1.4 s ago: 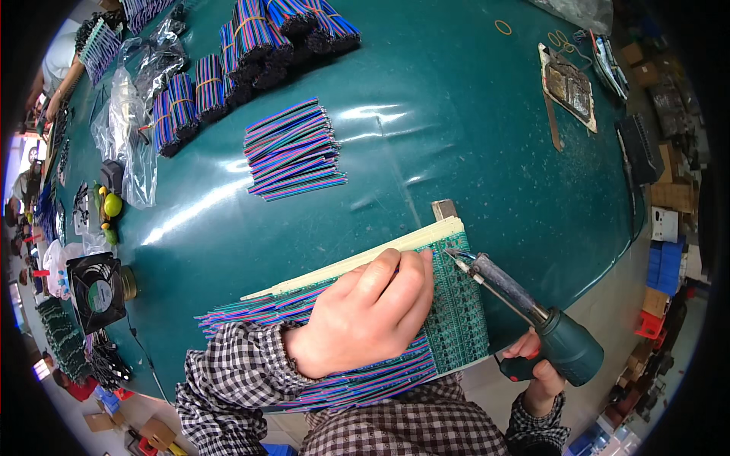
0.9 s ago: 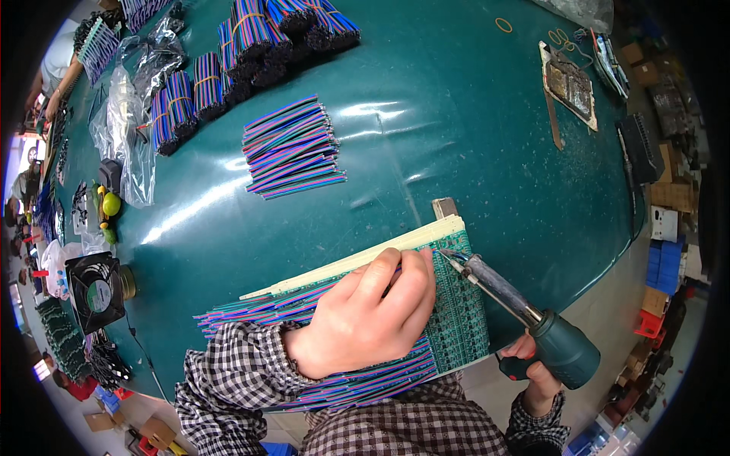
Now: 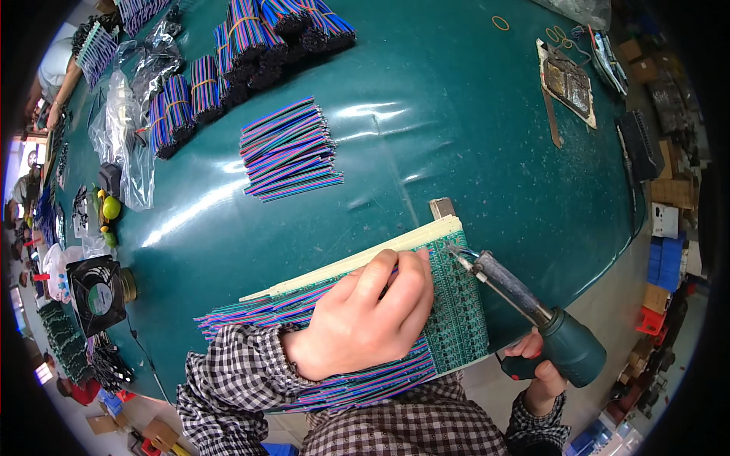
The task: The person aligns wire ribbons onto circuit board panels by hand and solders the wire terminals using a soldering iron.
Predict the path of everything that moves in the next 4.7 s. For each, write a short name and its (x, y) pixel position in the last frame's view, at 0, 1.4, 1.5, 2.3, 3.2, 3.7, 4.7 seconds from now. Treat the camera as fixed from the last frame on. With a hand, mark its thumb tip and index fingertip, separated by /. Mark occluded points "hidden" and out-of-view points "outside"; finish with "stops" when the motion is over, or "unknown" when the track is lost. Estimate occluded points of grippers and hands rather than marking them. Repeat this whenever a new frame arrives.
green soldering gun: (555, 329) (542, 330) (542, 330) (581, 280) (578, 261) (573, 260) (577, 287)
multicolored wire ribbon: hidden hidden hidden hidden (320, 187) (277, 235) (422, 254)
left hand: (399, 282)/(417, 254) (398, 282)/(420, 257) (398, 282)/(420, 257) (400, 283)/(418, 258) (314, 186)/(310, 180) (283, 245)/(293, 218) (407, 290)/(424, 262)
right hand: (532, 369)/(533, 323) (511, 372)/(514, 336) (512, 372)/(514, 336) (590, 300)/(556, 273) (587, 273)/(560, 257) (586, 272)/(554, 255) (575, 321)/(549, 284)

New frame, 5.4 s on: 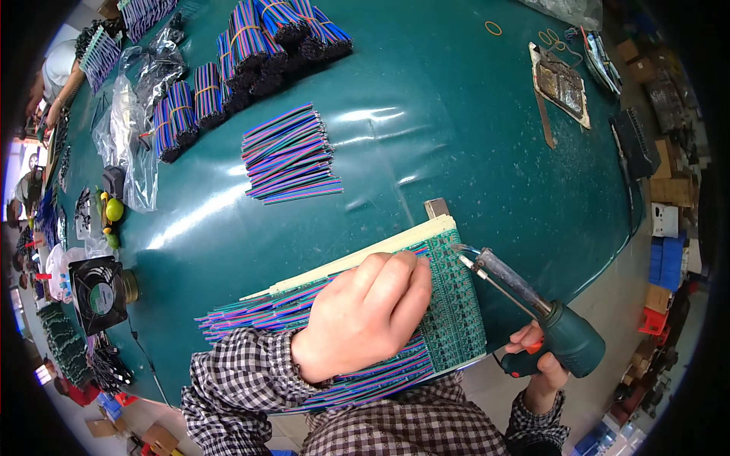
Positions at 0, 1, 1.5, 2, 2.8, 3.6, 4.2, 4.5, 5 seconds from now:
green soldering gun: (555, 320) (544, 331) (542, 331) (547, 332) (542, 329) (553, 331) (547, 335) (543, 335) (540, 334)
right hand: (545, 362)/(530, 315) (514, 375)/(524, 329) (509, 374)/(519, 329) (516, 376)/(532, 324) (510, 374)/(521, 329) (537, 368)/(521, 339) (520, 376)/(533, 324) (510, 381)/(519, 336) (504, 381)/(518, 334)

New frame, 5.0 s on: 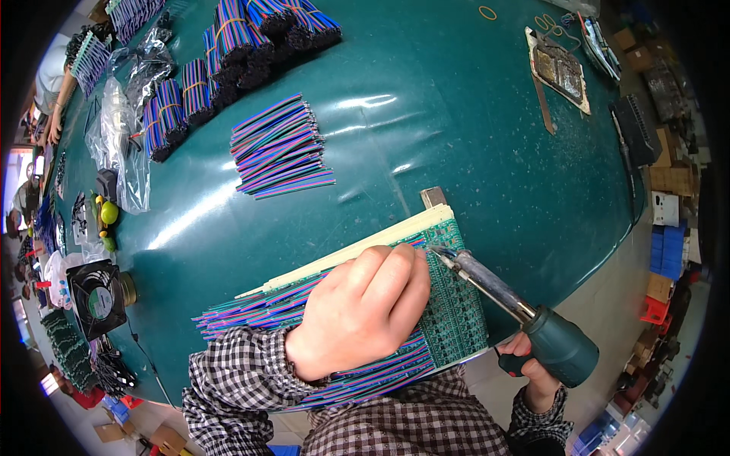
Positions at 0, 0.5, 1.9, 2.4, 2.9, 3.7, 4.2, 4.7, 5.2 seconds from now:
green soldering gun: (543, 326) (549, 327) (547, 329) (543, 329) (550, 330) (546, 330) (544, 331) (548, 330) (574, 295)
multicolored wire ribbon: (416, 245) (416, 245) (401, 251) (401, 250) (415, 248) (416, 247) (401, 252) stops
right hand: (507, 375)/(521, 326) (516, 374)/(531, 319) (513, 375)/(529, 324) (513, 373)/(525, 327) (516, 375)/(528, 325) (516, 375)/(532, 321) (510, 378)/(528, 325) (518, 375)/(527, 329) (573, 334)/(542, 294)

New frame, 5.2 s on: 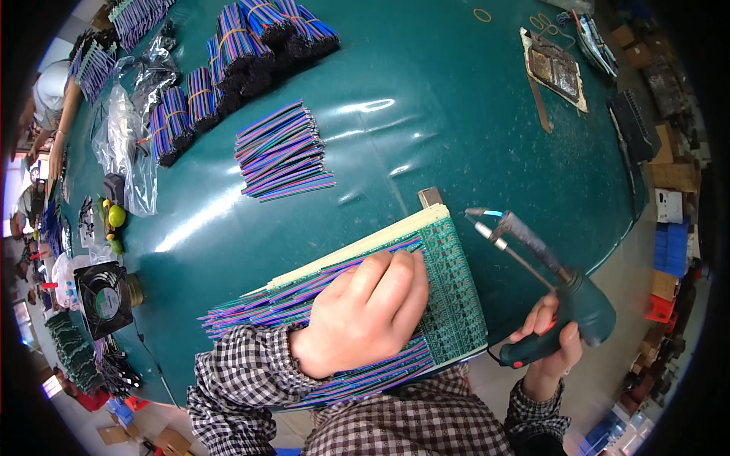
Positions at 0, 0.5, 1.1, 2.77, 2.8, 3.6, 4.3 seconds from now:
green soldering gun: (574, 292) (569, 244) (583, 254) (547, 324) stops
multicolored wire ribbon: hidden (311, 192) (310, 181) (419, 253) stops
left hand: (397, 285)/(415, 255) (301, 201)/(298, 192) (298, 188)/(292, 182) (402, 290)/(420, 261) (402, 290)/(420, 261) stops
right hand: (572, 331)/(541, 291) (584, 253)/(551, 248) (593, 270)/(559, 260) (527, 367)/(526, 330) (524, 368)/(528, 327) (521, 370)/(534, 317) (522, 372)/(533, 320)

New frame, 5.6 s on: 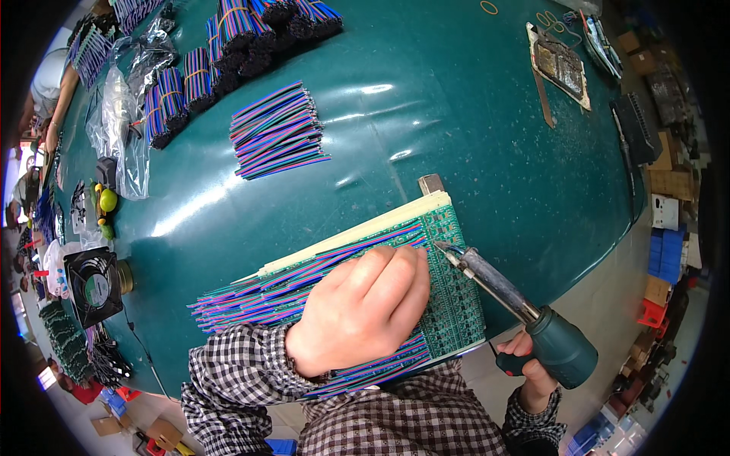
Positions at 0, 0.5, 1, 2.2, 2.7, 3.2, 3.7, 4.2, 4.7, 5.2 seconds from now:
green soldering gun: (545, 326) (542, 327) (547, 327) (545, 328) (544, 330) (541, 329) (547, 329) (581, 284) (587, 258) (586, 262)
multicolored wire ribbon: (419, 244) (418, 245) (418, 244) (419, 243) (418, 245) (416, 245) (417, 247) (381, 265) stops
left hand: (399, 285)/(421, 251) (399, 283)/(421, 251) (400, 284)/(420, 253) (399, 290)/(420, 254) (400, 284)/(420, 254) (401, 278)/(417, 253) (401, 279)/(418, 254) (389, 308)/(421, 278) (315, 171)/(308, 160) (307, 172)/(299, 164)
right hand: (513, 369)/(527, 322) (512, 371)/(518, 331) (516, 371)/(527, 326) (510, 373)/(525, 326) (512, 375)/(522, 330) (520, 371)/(513, 346) (515, 373)/(524, 332) (583, 321)/(552, 285) (592, 282)/(563, 261) (592, 287)/(563, 266)

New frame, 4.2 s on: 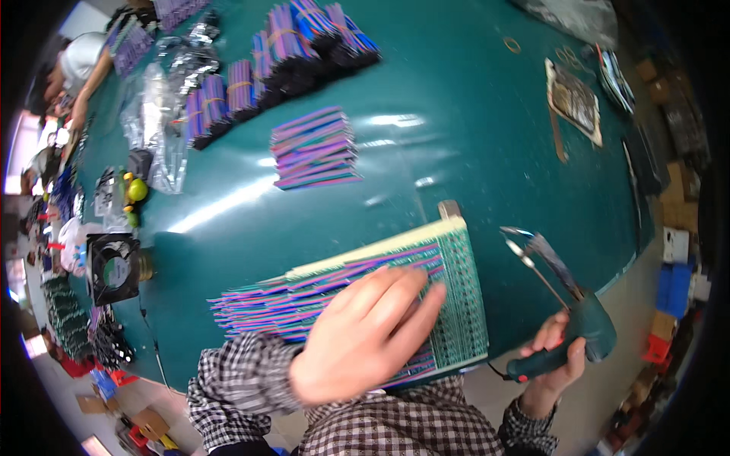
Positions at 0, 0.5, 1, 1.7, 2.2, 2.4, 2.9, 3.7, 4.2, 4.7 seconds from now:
green soldering gun: (582, 310) (589, 287) (588, 290) (588, 297) (586, 298) (589, 300) (584, 311) (567, 338) (549, 351) (541, 355)
multicolored wire ribbon: hidden hidden (350, 187) (345, 185) (322, 170) (408, 296) (440, 273) stops
left hand: (406, 316)/(437, 291) (349, 190)/(344, 179) (341, 190)/(335, 182) (335, 184)/(330, 177) (293, 185)/(313, 170) (379, 310)/(391, 291) (415, 309)/(434, 271) (421, 304)/(441, 278) (420, 304)/(439, 281) (421, 310)/(438, 279)
right hand: (581, 344)/(554, 311) (592, 309)/(567, 289) (592, 314)/(567, 294) (592, 319)/(567, 298) (590, 318)/(563, 299) (595, 324)/(569, 300) (585, 340)/(559, 314) (559, 374)/(546, 329) (525, 390)/(531, 345) (509, 393)/(514, 368)

